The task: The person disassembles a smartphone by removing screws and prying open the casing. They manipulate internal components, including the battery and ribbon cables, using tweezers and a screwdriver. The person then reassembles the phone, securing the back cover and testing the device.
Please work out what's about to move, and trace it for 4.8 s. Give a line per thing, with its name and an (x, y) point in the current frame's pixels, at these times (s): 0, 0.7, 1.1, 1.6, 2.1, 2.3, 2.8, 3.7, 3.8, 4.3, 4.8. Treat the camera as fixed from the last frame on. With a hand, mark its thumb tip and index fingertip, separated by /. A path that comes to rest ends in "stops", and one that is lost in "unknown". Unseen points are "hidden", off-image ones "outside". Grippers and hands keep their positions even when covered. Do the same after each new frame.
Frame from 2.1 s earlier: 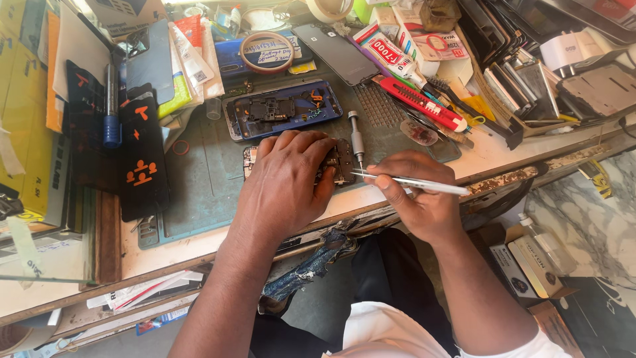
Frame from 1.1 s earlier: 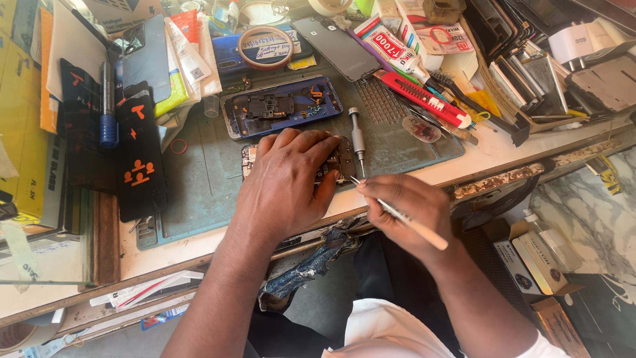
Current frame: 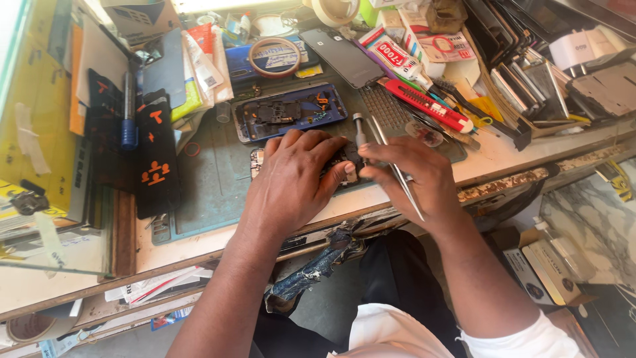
metal tweezers: (397, 170) (414, 63) (307, 64) (326, 69) (398, 139) (404, 140) (400, 141) (368, 158) (355, 160) (296, 177) (295, 178)
opened smartphone body with battery: (306, 166) (306, 166) (306, 166) (306, 166) (306, 166) (306, 166) (306, 166) (301, 166) (300, 167) (293, 167) (290, 168)
small black speaker cover: (355, 160) (357, 66) (266, 93) (272, 108) stops
gray precision screwdriver: (361, 136) (361, 136) (361, 136) (361, 136) (373, 153) (378, 153) (387, 130) (399, 129) stops
left hand: (350, 165)/(341, 141) (348, 179)/(333, 143) (348, 176)/(332, 140) (347, 179)/(331, 138) (330, 163)/(325, 127) (302, 146)/(308, 127) (278, 140)/(287, 129) (247, 161)/(254, 148) (247, 159)/(255, 147) (254, 162)/(251, 149) (255, 164)/(251, 150)
right hand: (365, 173)/(367, 149) (368, 57)/(369, 33) (278, 87)/(273, 71) (292, 71)/(292, 63) (363, 142)/(369, 133) (374, 147)/(382, 134) (390, 147)/(388, 130) (335, 171)/(340, 149) (322, 173)/(329, 157) (280, 185)/(280, 167) (281, 184)/(284, 168)

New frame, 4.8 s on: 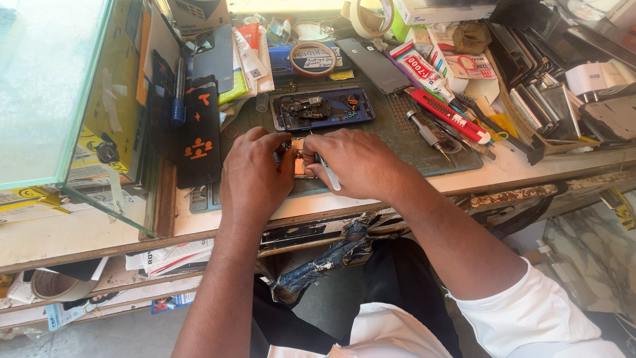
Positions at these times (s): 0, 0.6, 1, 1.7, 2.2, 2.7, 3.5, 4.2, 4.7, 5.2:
metal tweezers: (325, 166) (325, 181) (309, 180) (420, 141) (415, 142) hidden hidden hidden hidden hidden
opened smartphone body with battery: (316, 160) (314, 158) (316, 158) (330, 159) stops
left hand: (289, 151)/(286, 138) (289, 149)/(284, 138) (289, 149)/(285, 138) (297, 155)/(297, 131) (296, 156)/(294, 132) (298, 154)/(297, 123) (306, 153)/(296, 127) (308, 156)/(299, 127) stops
right hand: (311, 171)/(314, 157) (318, 171)/(324, 169) (314, 162)/(316, 162) (420, 141)/(407, 126) (399, 146)/(387, 120) (368, 182)/(365, 117) (368, 181)/(376, 121) (366, 179)/(379, 124) (386, 167)/(379, 125) (372, 174)/(374, 132)

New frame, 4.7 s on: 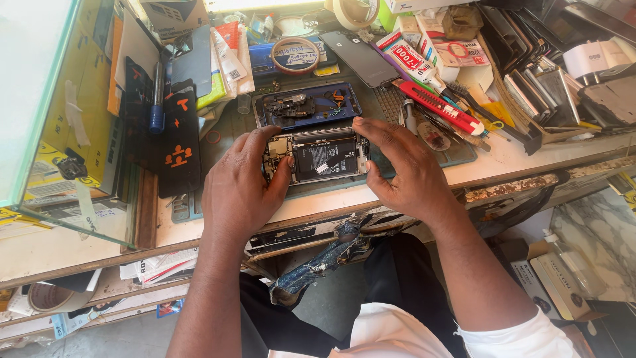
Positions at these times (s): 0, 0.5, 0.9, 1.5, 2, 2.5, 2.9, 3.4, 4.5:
left hand: (287, 159)/(274, 128) (288, 160)/(276, 130) (286, 158)/(275, 129) (267, 161)/(273, 125) (278, 160)/(275, 124) (284, 178)/(280, 124) (289, 180)/(282, 125) (293, 178)/(283, 125) (295, 177)/(282, 131)
right hand: (370, 165)/(359, 122) (356, 173)/(354, 129) (355, 172)/(352, 129) (354, 171)/(353, 127) (356, 170)/(355, 128) (357, 172)/(356, 131) (356, 171)/(353, 132) (356, 170)/(357, 127) (294, 151)/(302, 139)

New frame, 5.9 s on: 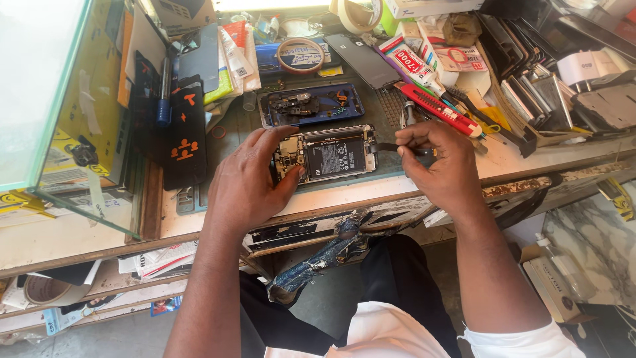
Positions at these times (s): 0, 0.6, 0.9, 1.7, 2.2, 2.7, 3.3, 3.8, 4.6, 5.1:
black ribbon cable with white label: (397, 148) (400, 150) (403, 151) (403, 156) (398, 157) (336, 168) stops
right hand: (402, 149)/(402, 135) (409, 149)/(411, 134) (413, 147)/(417, 133) (416, 151)/(408, 146) (434, 149)/(409, 150) (416, 149)/(404, 146) (333, 152)/(331, 123) (340, 151)/(332, 125) (349, 153)/(351, 117) (348, 156)/(353, 116)

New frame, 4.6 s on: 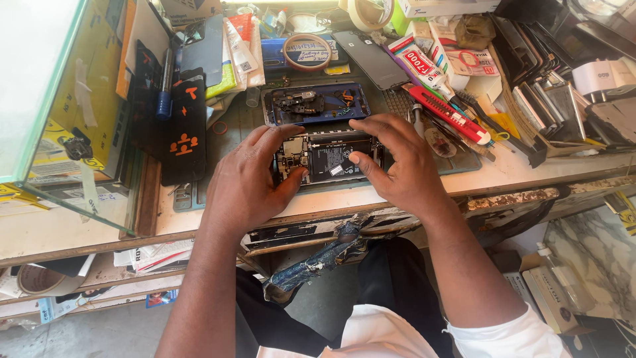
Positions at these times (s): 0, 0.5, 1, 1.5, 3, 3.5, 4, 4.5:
left hand: (300, 172)/(294, 126) (301, 172)/(297, 125) (300, 173)/(297, 123) (301, 172)/(296, 122) (304, 176)/(298, 123) (311, 186)/(297, 123) (313, 183)/(297, 123) (306, 179)/(295, 126)
right hand: (350, 157)/(355, 121) (349, 160)/(357, 120) (372, 142)/(368, 116) (376, 148)/(366, 120) (371, 149)/(368, 121) (372, 150)/(368, 122) (378, 154)/(366, 123) (374, 156)/(363, 125)

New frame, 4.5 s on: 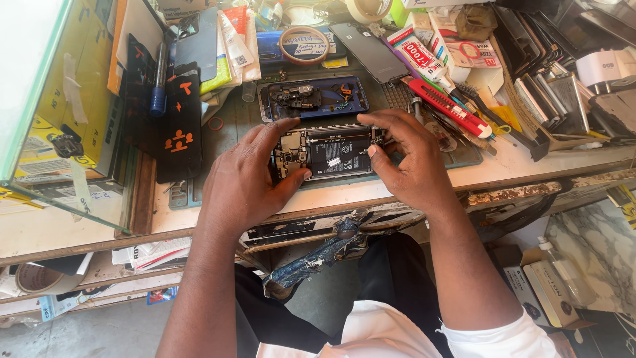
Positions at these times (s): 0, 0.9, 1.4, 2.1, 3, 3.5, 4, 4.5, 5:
black ribbon cable with white label: (336, 161) (336, 159) (343, 167) (350, 170) (354, 181) (338, 170) stops
left hand: (304, 174)/(292, 119) (305, 167)/(291, 117) (305, 158)/(292, 118) (303, 162)/(293, 116) (301, 167)/(290, 122) (302, 167)/(289, 119) (300, 169)/(289, 117) (303, 171)/(289, 116) (308, 172)/(290, 103)
right hand: (374, 149)/(362, 117) (358, 165)/(355, 133) (360, 169)/(362, 153) (369, 170)/(368, 153) (376, 170)/(368, 159) (369, 168)/(359, 146) (367, 167)/(358, 142) (362, 170)/(358, 142) (363, 154)/(365, 117)

